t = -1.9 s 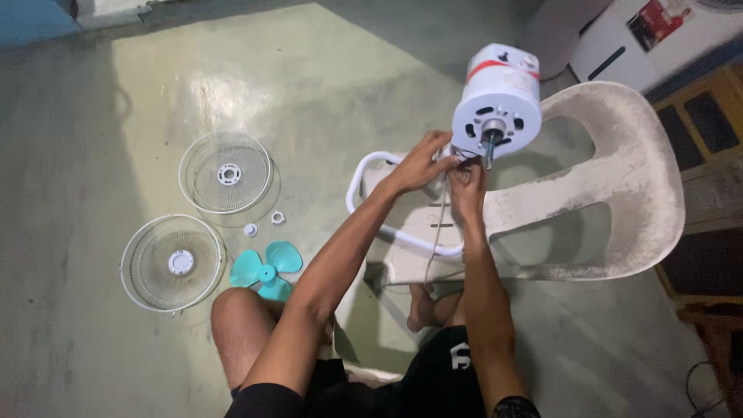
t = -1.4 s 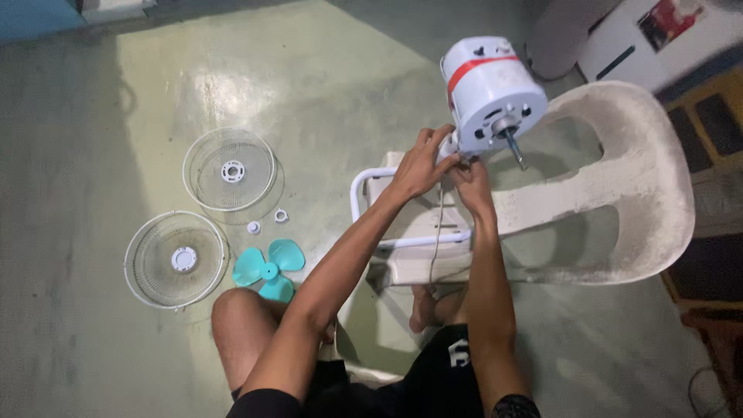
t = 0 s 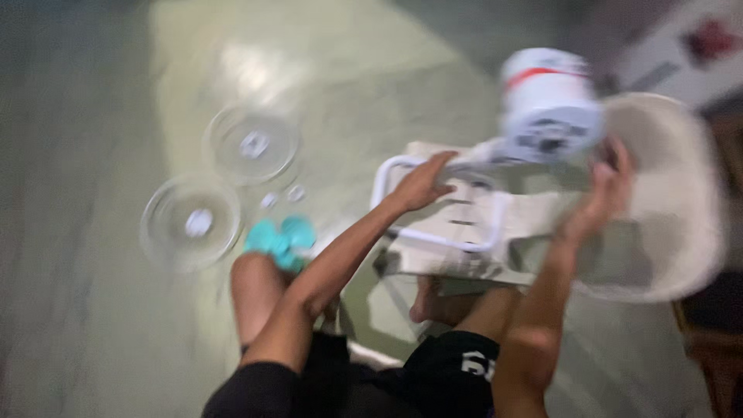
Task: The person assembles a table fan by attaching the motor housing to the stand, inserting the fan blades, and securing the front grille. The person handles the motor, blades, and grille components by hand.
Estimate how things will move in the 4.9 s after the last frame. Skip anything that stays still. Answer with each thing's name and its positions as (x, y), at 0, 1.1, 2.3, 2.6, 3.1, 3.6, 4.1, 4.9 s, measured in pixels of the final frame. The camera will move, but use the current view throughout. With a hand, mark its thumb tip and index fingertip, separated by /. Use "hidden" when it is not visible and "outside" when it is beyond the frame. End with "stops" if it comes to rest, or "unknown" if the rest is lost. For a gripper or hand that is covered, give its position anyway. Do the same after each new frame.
white fan motor with stand: (506, 146) (546, 166) stops
left hand: (454, 190)/(454, 155) (206, 142)/(205, 138) (297, 134)/(297, 126) (329, 134)/(330, 126) (257, 128)/(254, 119) (133, 154)/(133, 149) (157, 154)/(156, 148) (169, 147)/(166, 139)
right hand: (600, 168)/(612, 146) (297, 213)/(300, 217) (328, 192)/(330, 181) (375, 190)/(376, 181) (361, 207)/(361, 199) (300, 206)/(301, 200) (273, 184)/(282, 176) (282, 174)/(284, 178)

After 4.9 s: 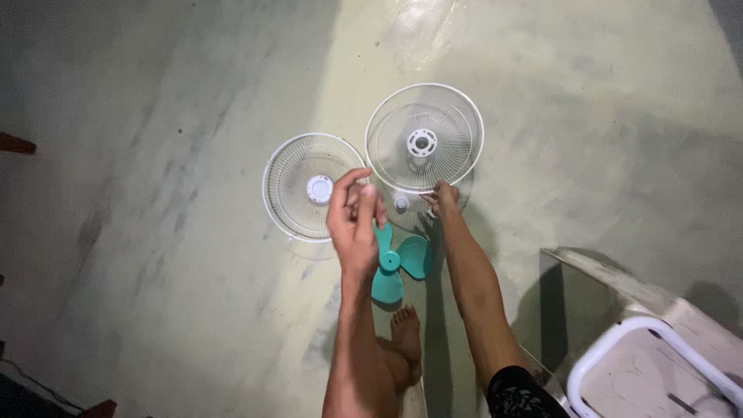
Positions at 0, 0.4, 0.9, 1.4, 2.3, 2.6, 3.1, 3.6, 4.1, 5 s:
white rear wire grille with open hub: (423, 142) (457, 167) (543, 291) outside outside outside outside outside outside outside
left hand: (369, 190)/(369, 173) (382, 180)/(359, 160) (419, 280)/(447, 227) outside outside outside outside outside outside outside
right hand: (436, 180)/(434, 182) (480, 238)/(486, 226) (570, 390)/(577, 363) outside outside outside outside outside outside outside

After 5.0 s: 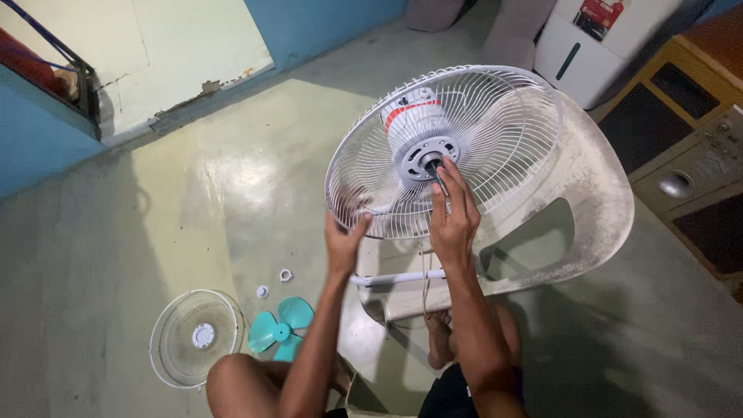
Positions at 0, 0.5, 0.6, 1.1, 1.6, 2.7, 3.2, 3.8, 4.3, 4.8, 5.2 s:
white rear wire grille with open hub: (432, 158) (429, 157) (430, 158) (433, 159) (422, 157) (386, 168) stops
white plastic locking ring: (286, 275) (286, 275) (286, 275) (286, 275) (286, 275) (286, 275) (287, 274) (289, 273) (281, 265) (318, 255) (348, 264)
left hand: (370, 214)/(350, 186) (367, 202)/(369, 195) (367, 201)/(370, 196) (373, 207)/(363, 196) (375, 225)/(352, 207) (253, 272)/(234, 251) (153, 256)/(148, 250) (153, 267)/(146, 263) (178, 252)/(167, 246) (220, 245)/(213, 239) (260, 241)/(257, 232)
right hand: (438, 185)/(442, 168) (437, 186)/(442, 169) (437, 185)/(441, 168) (435, 187)/(447, 165) (434, 190)/(443, 163) (272, 307)/(263, 302) (255, 288)/(255, 285) (277, 277)/(272, 271) (259, 266)/(263, 263) (293, 263)/(289, 241) (321, 281)/(319, 248)

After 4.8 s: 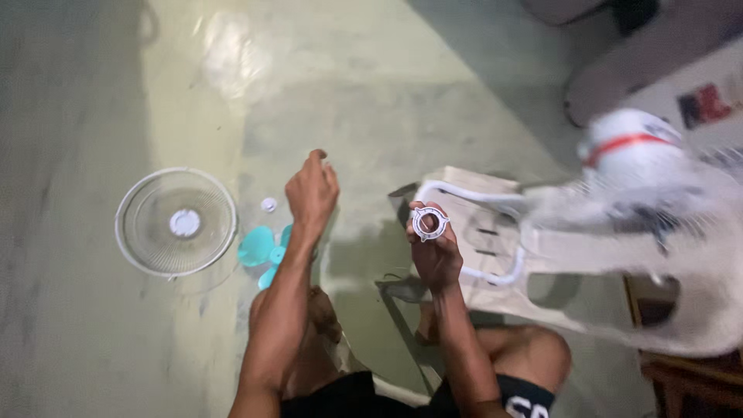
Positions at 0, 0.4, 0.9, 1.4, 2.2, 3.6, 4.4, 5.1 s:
white fan motor with stand: (598, 192) (598, 192) (598, 192) (598, 192) (598, 192) (532, 141) stops
white rear wire grille with open hub: (644, 226) (644, 226) (644, 226) (644, 226) (644, 226) (535, 169) stops
white plastic locking ring: (428, 223) (499, 263) (497, 256) (501, 260) (599, 208) (592, 196) (592, 197) (574, 188)
left hand: (327, 166)/(321, 155) (409, 194)/(409, 182) (512, 268)/(514, 255) (525, 272)/(527, 262) (592, 147)/(581, 110) (608, 125)/(604, 93) (613, 128)/(607, 99) (624, 128)/(610, 100)
right hand: (442, 237)/(429, 203) (526, 295)/(530, 254) (525, 305)/(557, 247) (529, 307)/(570, 258) (613, 227)/(674, 226) (607, 213)/(669, 210) (609, 210)/(667, 211) (591, 213)/(623, 219)

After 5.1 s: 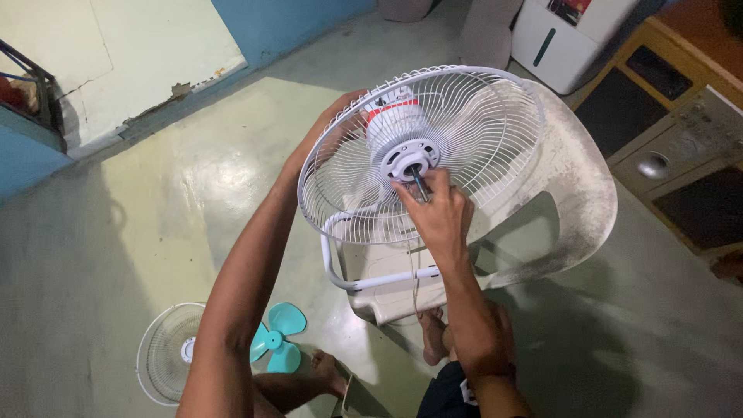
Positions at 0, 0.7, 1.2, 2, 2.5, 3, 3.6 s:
right hand: (395, 187)/(425, 176) (394, 180)/(426, 157) (391, 181)/(426, 161) (394, 184)/(415, 149) (399, 182)/(426, 155) (393, 184)/(430, 153) (398, 188)/(429, 184)

